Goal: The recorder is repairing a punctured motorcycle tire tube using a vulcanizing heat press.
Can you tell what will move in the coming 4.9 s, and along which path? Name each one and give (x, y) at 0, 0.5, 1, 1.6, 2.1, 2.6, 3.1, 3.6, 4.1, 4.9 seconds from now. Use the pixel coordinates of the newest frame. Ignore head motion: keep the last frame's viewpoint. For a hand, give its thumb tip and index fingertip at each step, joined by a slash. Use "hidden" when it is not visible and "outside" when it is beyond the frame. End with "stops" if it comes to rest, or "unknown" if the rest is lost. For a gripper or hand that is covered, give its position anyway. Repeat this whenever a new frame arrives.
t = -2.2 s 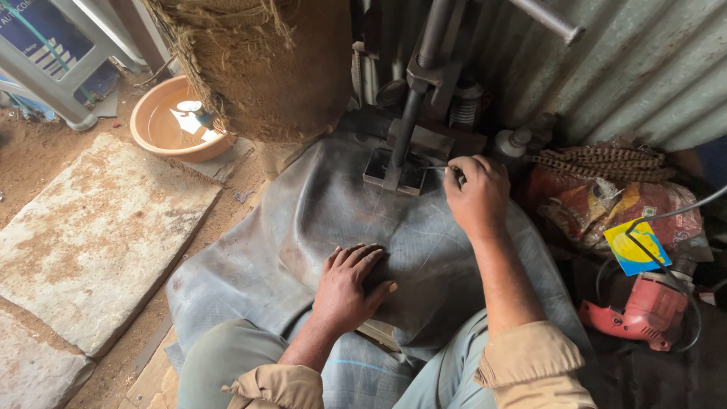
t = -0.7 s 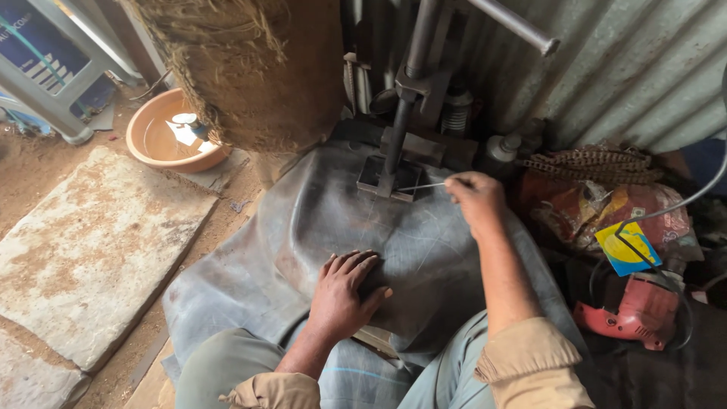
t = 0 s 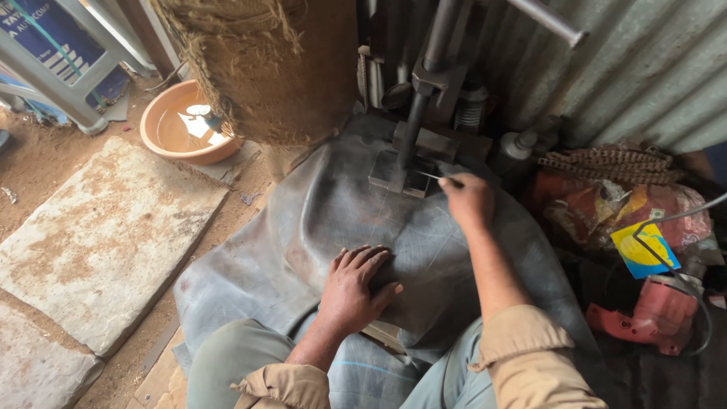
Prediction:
thin metal rod: (436, 177) (439, 182) (459, 167) (433, 195) (454, 189) (463, 205) stops
left hand: (399, 289)/(387, 251) (397, 288)/(387, 252) (397, 288)/(388, 252) (402, 293)/(390, 255) (404, 297)/(390, 254) (405, 297)/(389, 256) (401, 290)/(387, 252) (399, 290)/(385, 254) (401, 290)/(387, 254) (345, 237)/(324, 215)
right hand: (444, 179)/(451, 180) (453, 183)/(455, 184) (468, 167)/(474, 167) (442, 195)/(449, 196) (468, 184)/(475, 184) (480, 212)/(486, 213) (471, 212)/(479, 215) stops

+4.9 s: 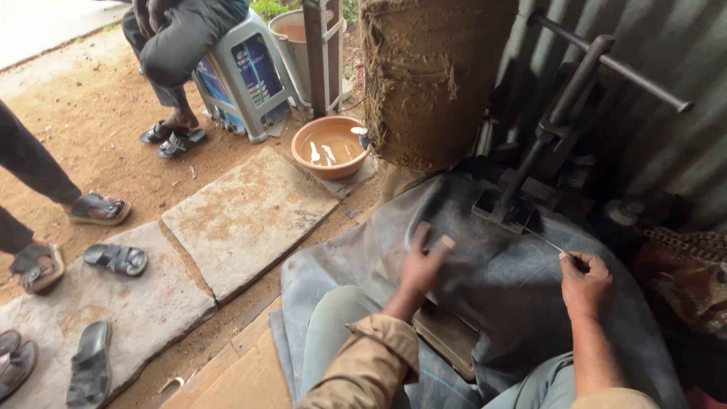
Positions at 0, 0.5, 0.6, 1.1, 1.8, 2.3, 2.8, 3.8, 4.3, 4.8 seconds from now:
thin metal rod: (552, 244) (545, 243) (547, 241) (547, 234) (538, 230) stops
left hand: (449, 242)/(428, 225) (478, 289)/(454, 249) (483, 300)/(462, 258) (483, 306)/(468, 265) stops
right hand: (564, 253)/(571, 256) (564, 253)/(569, 255) (563, 251)/(569, 252) (556, 240)/(563, 245) (551, 235)/(557, 241) stops

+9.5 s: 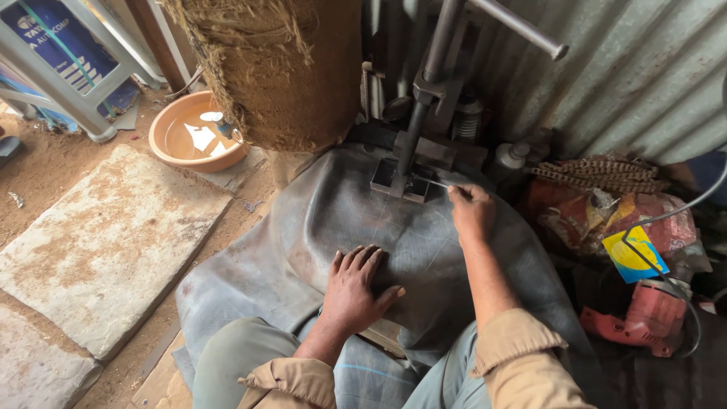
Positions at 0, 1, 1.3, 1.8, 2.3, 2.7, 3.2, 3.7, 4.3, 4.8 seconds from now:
thin metal rod: (440, 184) (443, 176) (442, 175) (442, 180) (443, 180) (440, 183) (443, 183) (449, 184) (461, 174) (444, 177)
right hand: (449, 186)/(451, 189) (456, 176)/(463, 178) (453, 177)/(459, 180) (453, 181)/(455, 185) (455, 181)/(456, 184) (448, 182)/(449, 186) (455, 183)/(457, 186) (464, 184)/(466, 187) (475, 173)/(476, 178) (449, 179)/(456, 180)

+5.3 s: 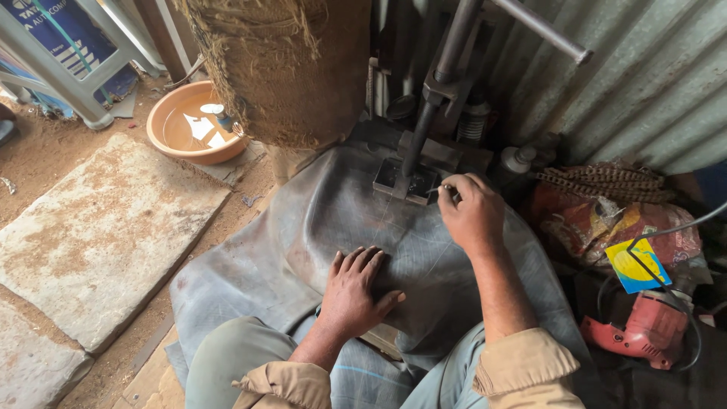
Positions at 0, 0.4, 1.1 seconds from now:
thin metal rod: (438, 190) (448, 186) (453, 176)
right hand: (444, 183)/(447, 182) (460, 178)/(462, 179) (467, 172)/(469, 173)

